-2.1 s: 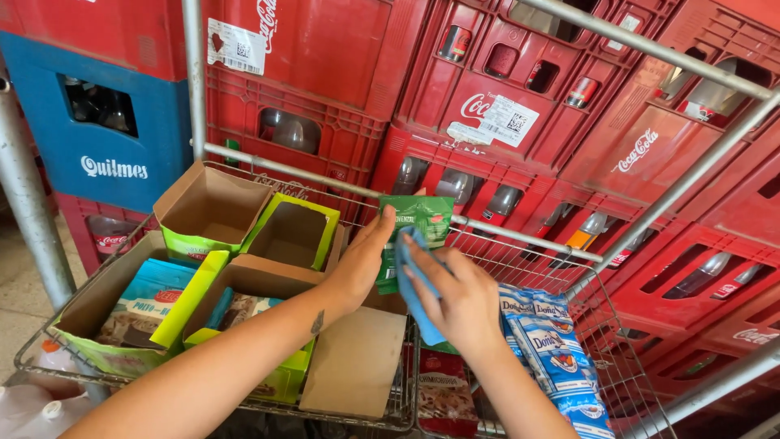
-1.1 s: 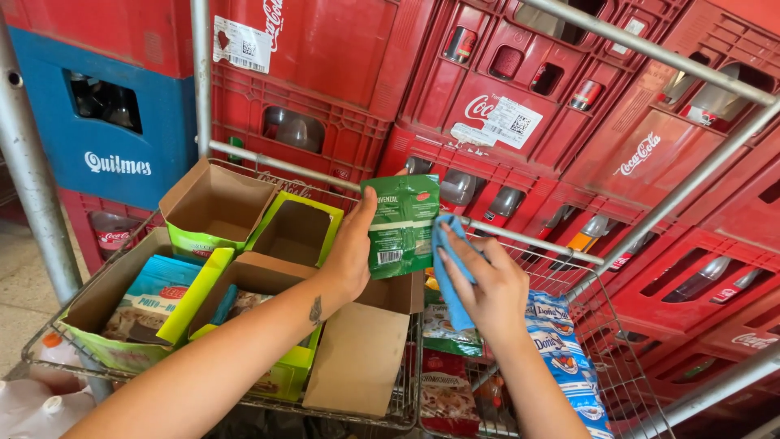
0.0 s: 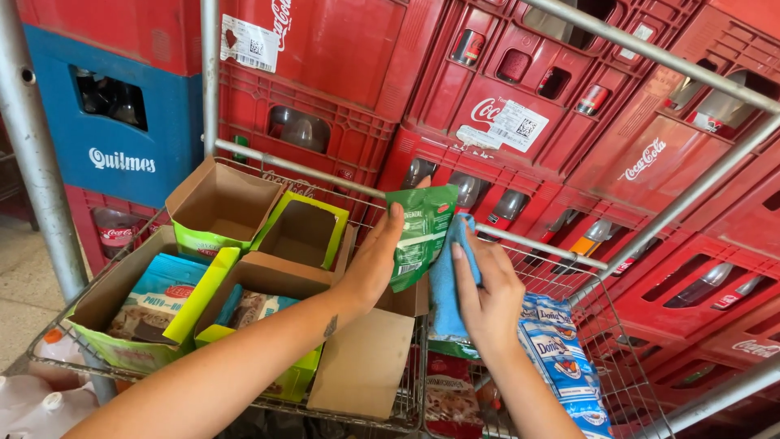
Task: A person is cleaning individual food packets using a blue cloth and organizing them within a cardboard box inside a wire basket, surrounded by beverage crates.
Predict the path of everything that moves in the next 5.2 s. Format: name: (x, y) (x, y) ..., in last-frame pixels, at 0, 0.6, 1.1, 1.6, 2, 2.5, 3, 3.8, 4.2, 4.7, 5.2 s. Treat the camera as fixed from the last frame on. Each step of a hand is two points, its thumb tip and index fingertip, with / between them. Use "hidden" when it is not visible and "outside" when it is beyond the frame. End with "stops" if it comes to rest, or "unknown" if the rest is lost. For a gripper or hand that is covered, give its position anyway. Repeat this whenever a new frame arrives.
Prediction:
green seasoning packet: (419, 234) (426, 243) (429, 248) (417, 254) (415, 252) (415, 269) (429, 253) (408, 232) (421, 255) (421, 240) (438, 253)
blue cleaning cloth: (451, 278) (457, 274) (442, 287) (465, 281) (446, 288) (458, 285) (417, 308) (445, 295) (460, 289) (423, 308) (432, 300)
left hand: (402, 193)/(428, 182) (413, 207)/(444, 197) (418, 203)/(454, 202) (390, 212)/(410, 217) (404, 206)/(405, 210) (400, 219)/(423, 231) (415, 211)/(418, 221) (375, 186)/(404, 201) (412, 214)/(447, 242) (419, 199)/(438, 213) (430, 213)/(463, 240)
right hand: (455, 249)/(457, 228) (465, 247)/(467, 235) (435, 274)/(436, 256) (452, 273)/(450, 255) (440, 289)/(435, 275) (446, 275)/(445, 258) (399, 304)/(394, 288) (431, 271)/(433, 256) (453, 265)/(455, 250) (409, 299)/(406, 286) (417, 291)/(414, 271)

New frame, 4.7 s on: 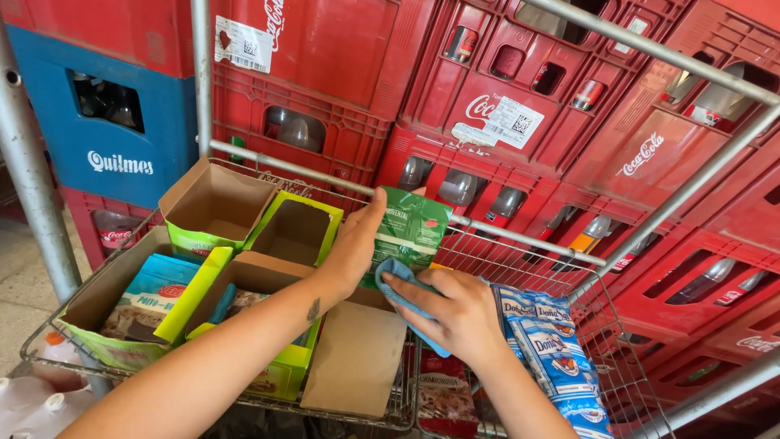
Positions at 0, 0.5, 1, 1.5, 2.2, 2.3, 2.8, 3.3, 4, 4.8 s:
green seasoning packet: (408, 237) (423, 249) (404, 234) (430, 262) (420, 236) (429, 255) (413, 239) (405, 235) (428, 281) (430, 233)
blue cleaning cloth: (411, 305) (421, 296) (443, 281) (434, 292) (420, 291) (424, 295) (448, 280) (477, 273) (476, 303) (488, 295)
left hand: (404, 195)/(426, 209) (413, 209)/(450, 235) (378, 176)/(417, 199) (414, 233)/(446, 265) (391, 204)/(430, 239) (408, 230)/(429, 262) (378, 208)/(411, 226) (364, 189)/(389, 195) (430, 237)/(430, 236) (413, 231)/(411, 201)
right hand: (396, 295)/(394, 283) (406, 288)/(403, 268) (433, 276)/(433, 257) (423, 278)/(423, 261) (411, 286)/(407, 267) (413, 286)/(409, 269) (440, 264)/(442, 245) (484, 255)/(498, 223) (457, 265)/(452, 251) (467, 246)/(468, 237)

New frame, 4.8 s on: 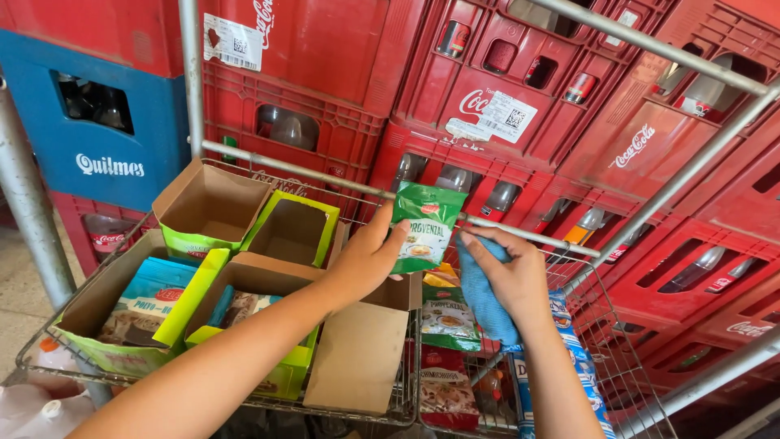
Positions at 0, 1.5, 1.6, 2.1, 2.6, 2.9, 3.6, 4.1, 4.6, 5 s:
green seasoning packet: (425, 228) (450, 319) stops
blue cleaning cloth: (484, 288) (528, 338) (530, 334) (493, 264) (465, 286) (466, 290) (470, 292) (474, 302) (477, 300) (481, 296)
left hand: (408, 227)/(405, 196) (421, 253)/(427, 235) (421, 253)/(426, 237) (416, 257)/(416, 252) (397, 244)/(395, 247) (367, 300)/(368, 294) (297, 248)/(299, 249) (297, 266)/(292, 266) (289, 270)/(290, 266) (315, 227)/(311, 232)
right hand: (462, 240)/(463, 231) (474, 303)/(488, 316) (480, 299)/(494, 310) (491, 240)/(495, 234) (458, 261)/(459, 256) (455, 265)/(454, 260) (462, 266)/(463, 260) (456, 270)/(455, 266) (463, 269)/(462, 267) (470, 261)/(468, 259)

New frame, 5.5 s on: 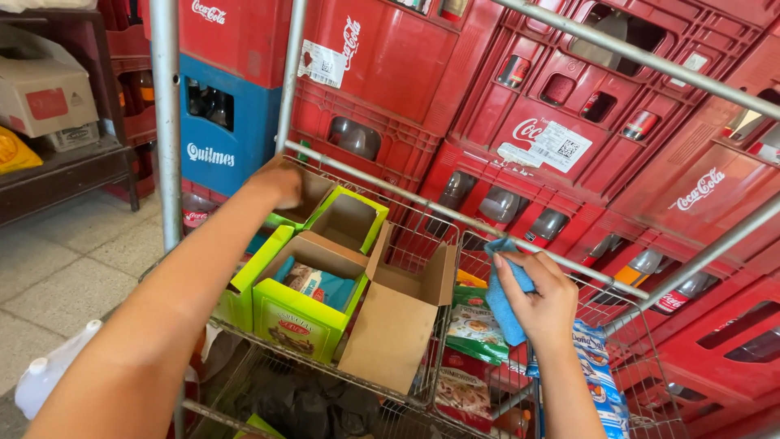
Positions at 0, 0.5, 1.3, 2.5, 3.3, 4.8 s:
blue cleaning cloth: (506, 290) (505, 290) (505, 293) (509, 292) (506, 304) (439, 253)
blue bicarbonate packet: (317, 284) (317, 284) (317, 284) (336, 239) (481, 241) (434, 212)
left hand: (291, 194)/(291, 191) (301, 232)/(301, 220) (348, 192)/(348, 193) (340, 233)/(335, 228) (479, 222)/(490, 225) (426, 179)/(440, 186)
right hand: (498, 259)/(496, 257) (493, 261)/(491, 261) (495, 263)/(493, 262) (501, 259)/(500, 261) (489, 262)/(498, 262) (429, 241)/(430, 222)

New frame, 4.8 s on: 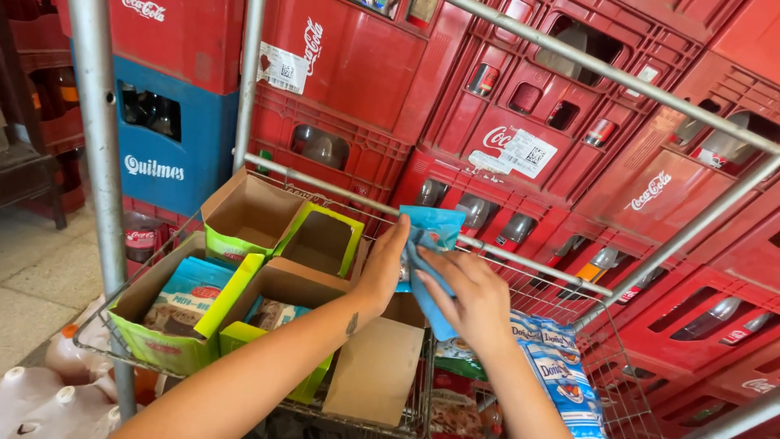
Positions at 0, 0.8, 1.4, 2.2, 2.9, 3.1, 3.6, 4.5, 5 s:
blue cleaning cloth: (431, 287) (450, 280) (467, 272) (466, 273) (434, 290) (458, 277) (434, 288) (459, 282) (457, 293)
blue bicarbonate packet: (427, 246) (425, 249) (424, 245) (412, 234) (420, 242) (422, 244) (431, 247) (427, 248) (424, 242)
left hand: (416, 210)/(425, 210) (411, 219)/(418, 224) (414, 214)/(424, 214) (378, 210)/(406, 213) (408, 209)/(421, 209) (407, 216)/(419, 216) (407, 231)/(429, 230) (413, 219)/(441, 228) (402, 208)/(416, 232)
right hand: (420, 274)/(420, 253) (446, 262)/(451, 246) (466, 247)/(471, 236) (468, 247)/(472, 234) (427, 276)/(430, 259) (460, 250)/(468, 234) (427, 270)/(434, 252) (456, 256)/(458, 242) (433, 288)/(436, 273)

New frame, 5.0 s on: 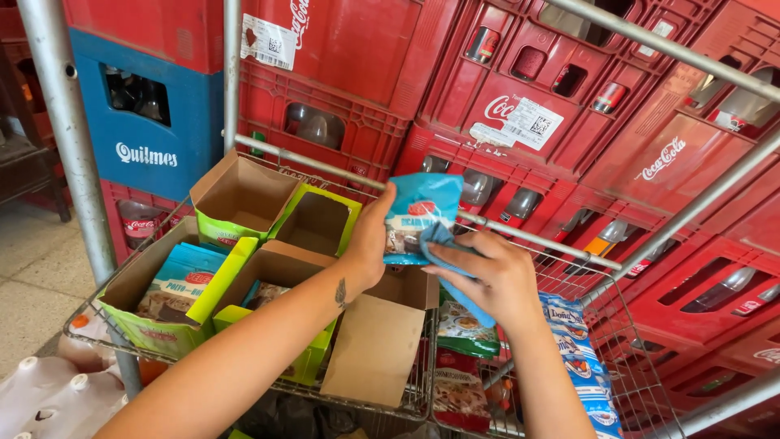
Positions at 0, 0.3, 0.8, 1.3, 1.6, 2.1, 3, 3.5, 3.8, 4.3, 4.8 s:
blue cleaning cloth: (455, 271) (480, 254) (437, 294) (437, 280) (439, 290) (481, 252) (465, 257) (440, 284) (452, 264) (421, 289) (469, 259)
blue bicarbonate packet: (419, 218) (431, 250) (432, 236) (425, 229) (441, 244) (432, 252) (427, 248) (421, 226) (424, 263) (424, 220) (418, 216)
left hand: (394, 182)/(411, 208) (432, 205)/(435, 211) (424, 198)/(433, 214) (409, 194)/(423, 211) (437, 209)/(459, 233) (442, 214)/(456, 219) (425, 206)/(439, 209) (407, 180)/(416, 191) (440, 219)/(450, 216) (402, 176)/(433, 200) (389, 165)/(410, 197)
right hand: (430, 265)/(432, 250) (469, 237)/(468, 224) (413, 273)/(410, 264) (420, 270)/(414, 257) (422, 267)/(419, 256) (484, 217)/(492, 209) (459, 231)/(462, 219) (423, 261)/(424, 251) (443, 239)/(446, 225) (406, 273)/(402, 267) (458, 249)/(455, 236)

